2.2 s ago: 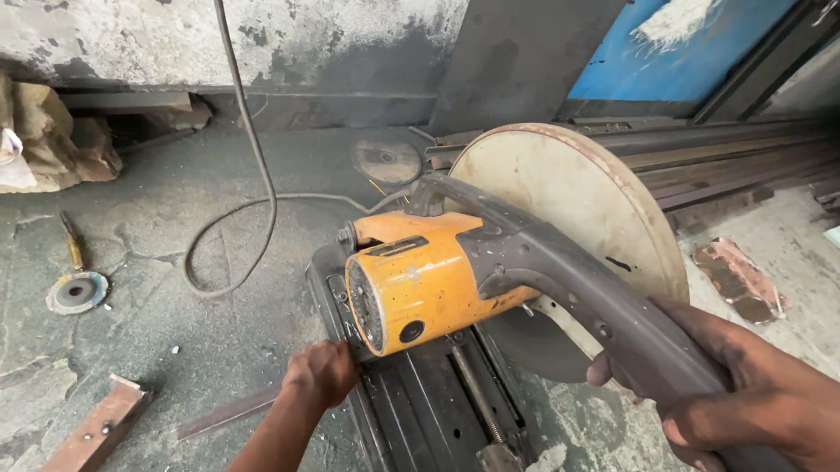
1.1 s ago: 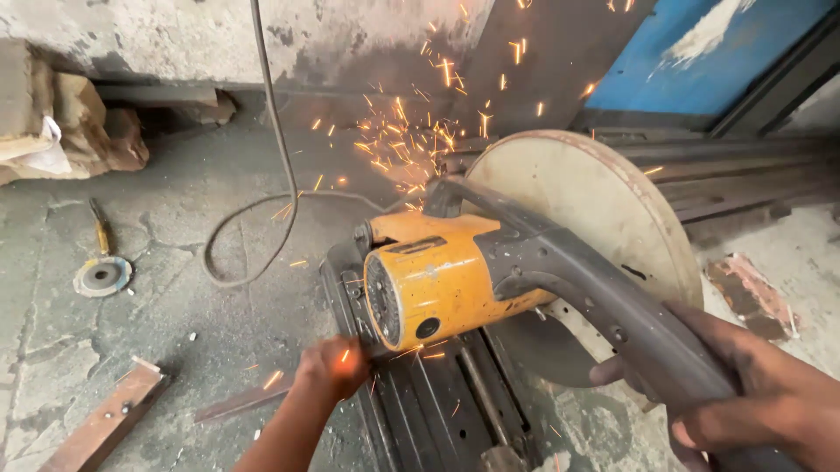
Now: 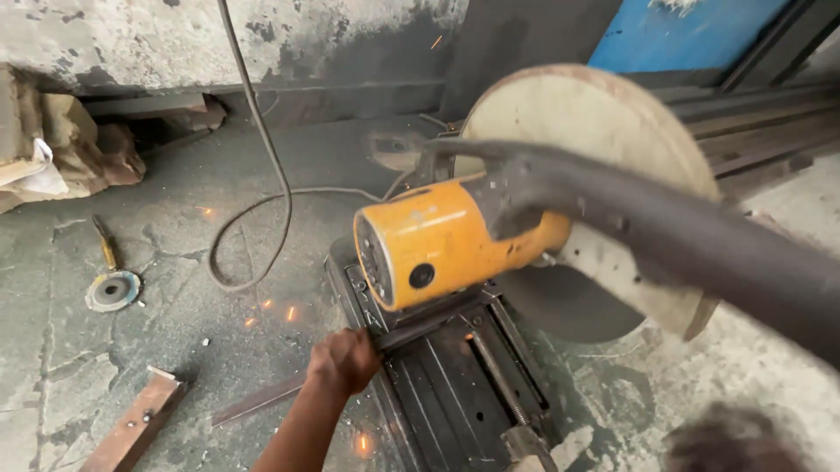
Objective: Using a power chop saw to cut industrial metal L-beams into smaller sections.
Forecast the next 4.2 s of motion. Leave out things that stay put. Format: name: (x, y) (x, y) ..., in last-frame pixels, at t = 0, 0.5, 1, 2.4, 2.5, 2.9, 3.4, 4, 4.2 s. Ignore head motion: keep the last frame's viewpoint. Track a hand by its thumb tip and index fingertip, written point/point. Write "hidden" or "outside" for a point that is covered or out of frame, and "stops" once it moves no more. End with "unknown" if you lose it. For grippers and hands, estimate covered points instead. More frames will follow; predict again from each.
orange chop saw: (517, 220) (517, 203) (517, 203) (517, 203) (517, 203) (517, 203) (505, 154) (491, 242) (495, 247)
metal L-beam piece: (354, 354) (377, 357) (386, 358) (387, 365) stops

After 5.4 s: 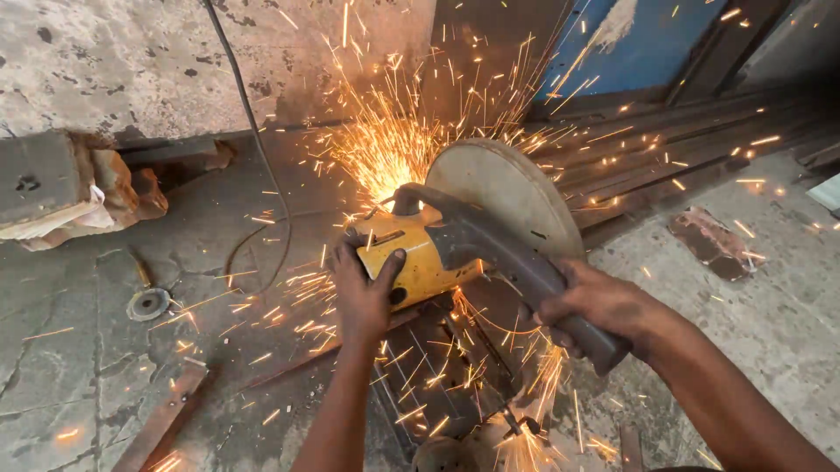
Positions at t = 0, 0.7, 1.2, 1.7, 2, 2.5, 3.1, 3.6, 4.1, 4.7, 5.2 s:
right hand: (538, 310)/(539, 272) (534, 315)/(530, 280) (535, 323)/(532, 295) (538, 327)/(527, 303) (533, 326)/(537, 289) (536, 334)/(521, 305) (530, 335)/(531, 301) (538, 341)/(527, 303) (532, 338)/(528, 298) (587, 425)/(589, 420) (517, 293)/(523, 257)

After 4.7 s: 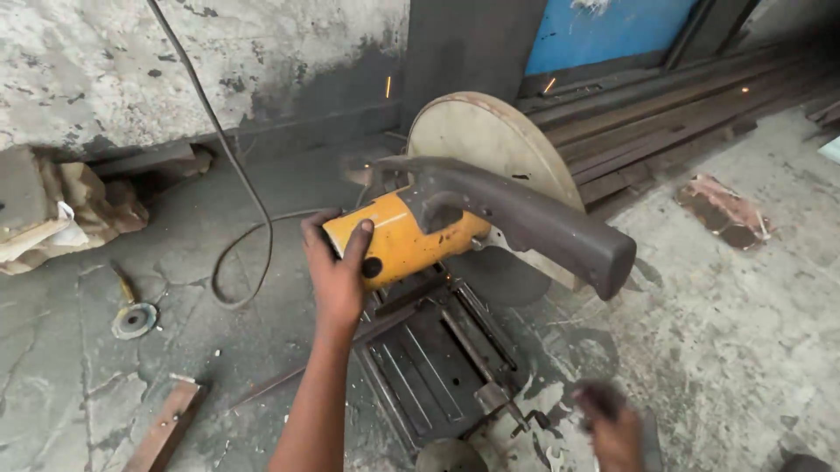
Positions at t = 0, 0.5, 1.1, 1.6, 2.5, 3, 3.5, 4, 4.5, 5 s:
orange chop saw: (444, 216) (428, 228) (425, 233) (418, 222) (419, 177) (442, 174) (442, 174) (442, 174) (453, 202) (473, 251)
metal L-beam piece: (357, 338) (357, 338) (357, 338) (357, 338) (357, 338) (348, 318) (468, 352) (583, 385) (538, 388) (535, 394)
left hand: (365, 225)/(337, 215) (363, 240)/(339, 225) (373, 257)/(347, 238) (360, 233)/(333, 215) (327, 175)/(304, 174) (306, 349)/(299, 336) (374, 393)/(385, 374) (465, 44)/outside (527, 140)/(471, 76) (589, 282)/(491, 228)
right hand: (581, 390)/(583, 385) (496, 269)/(503, 231) (507, 317)/(515, 248) (552, 346)/(538, 349) (484, 424)/(494, 431) (526, 455)/(524, 446) (486, 393)/(500, 391) (581, 418)/(593, 409) (545, 425)/(556, 404) (535, 424)/(541, 400)

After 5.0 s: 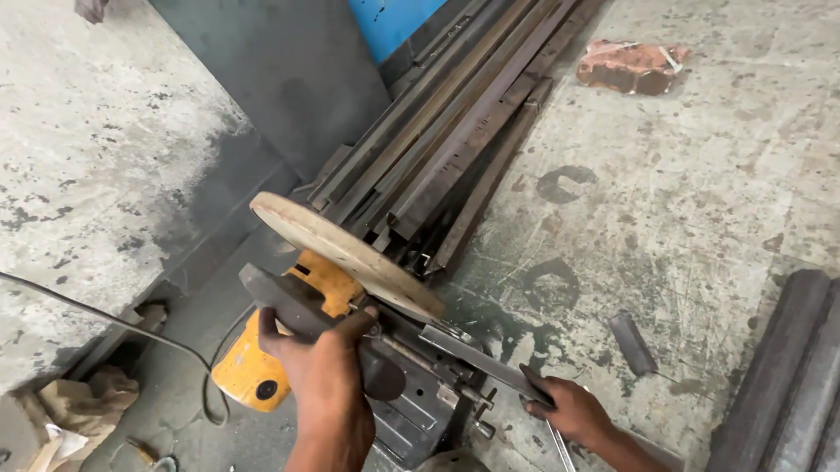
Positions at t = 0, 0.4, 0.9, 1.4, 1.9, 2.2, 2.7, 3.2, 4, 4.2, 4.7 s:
metal L-beam piece: (512, 378) (512, 373) (502, 364) (503, 364) (511, 371) (507, 370) (504, 370) (502, 374) stops
left hand: (369, 312)/(272, 305) (382, 316)/(284, 312) (395, 329)/(295, 313) (389, 331)/(289, 317) (392, 335)/(296, 325) (391, 332)/(293, 324) (391, 336)/(294, 321) (386, 339)/(294, 327) (390, 340)/(303, 331) (393, 344)/(306, 335) (398, 351)/(312, 341)
right hand: (525, 408)/(529, 376) (522, 397)/(545, 390) (514, 394)/(541, 395) (515, 391)/(538, 394) (518, 396)/(533, 391) (518, 394)/(531, 390) (519, 395)/(532, 393) (515, 402)/(528, 396) (512, 399)/(521, 391) stops

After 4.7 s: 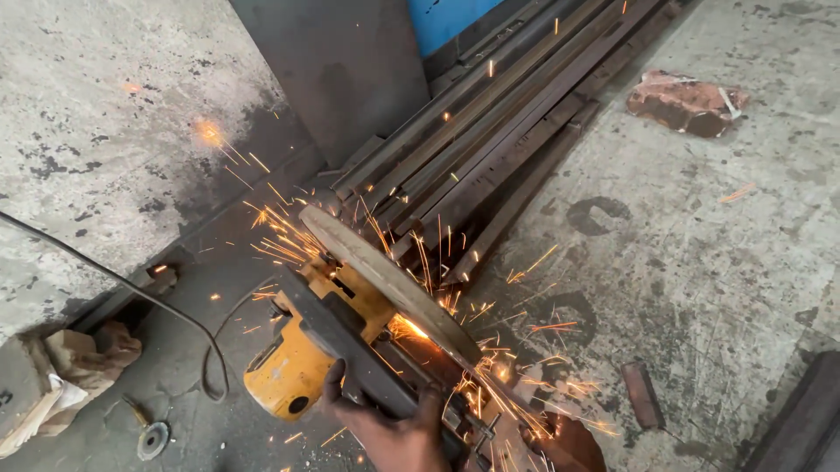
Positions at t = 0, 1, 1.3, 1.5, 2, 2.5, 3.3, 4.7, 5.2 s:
orange chop saw: (348, 321) (348, 323) (348, 322) (350, 322) (329, 291) (319, 272) (299, 231) stops
metal L-beam piece: (512, 400) (515, 400) (516, 402) (518, 400) (529, 402) (578, 395) (534, 381) (494, 380) (504, 378)
left hand: (428, 387)/(341, 362) (433, 395)/(345, 367) (433, 394)/(346, 371) (441, 396)/(355, 371) (343, 302)/(257, 279) (305, 237)/(233, 220) (224, 231)/(216, 230) (466, 364)/(416, 331) (472, 358)/(425, 329)
right hand: (524, 431)/(533, 423) (524, 432)/(537, 427) (524, 431)/(540, 433) (526, 430)/(542, 432) (539, 438)/(558, 431) (595, 434)/(596, 427) (560, 468)/(559, 417) (550, 409)/(532, 374) (551, 395)/(539, 365)

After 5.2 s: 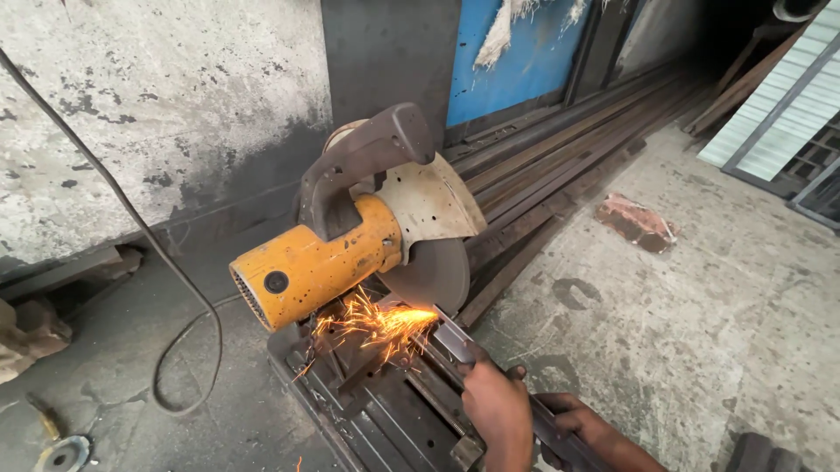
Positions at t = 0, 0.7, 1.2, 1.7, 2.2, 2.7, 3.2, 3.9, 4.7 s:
orange chop saw: (370, 233) (370, 233) (370, 233) (370, 233) (370, 233) (370, 233) (370, 233) (370, 233) (393, 227)
metal L-beam piece: (525, 404) (518, 398) (509, 386) (533, 393) (622, 311) (617, 318) (549, 383) (559, 386) (536, 399)
left hand: (517, 372)/(471, 343) (517, 408)/(481, 374) (513, 381)/(468, 359) (534, 384)/(510, 371) (532, 311)/(503, 299) (536, 328)/(497, 320) (546, 372)/(485, 367) (453, 164)/(389, 24) (415, 185)/(433, 97)
right hand: (557, 429)/(538, 406) (565, 458)/(553, 404) (556, 449)/(534, 388) (590, 451)/(555, 394) (614, 317)/(541, 302) (619, 322)/(540, 309) (602, 434)/(572, 375) (576, 422)/(568, 412) (543, 419)/(528, 409)

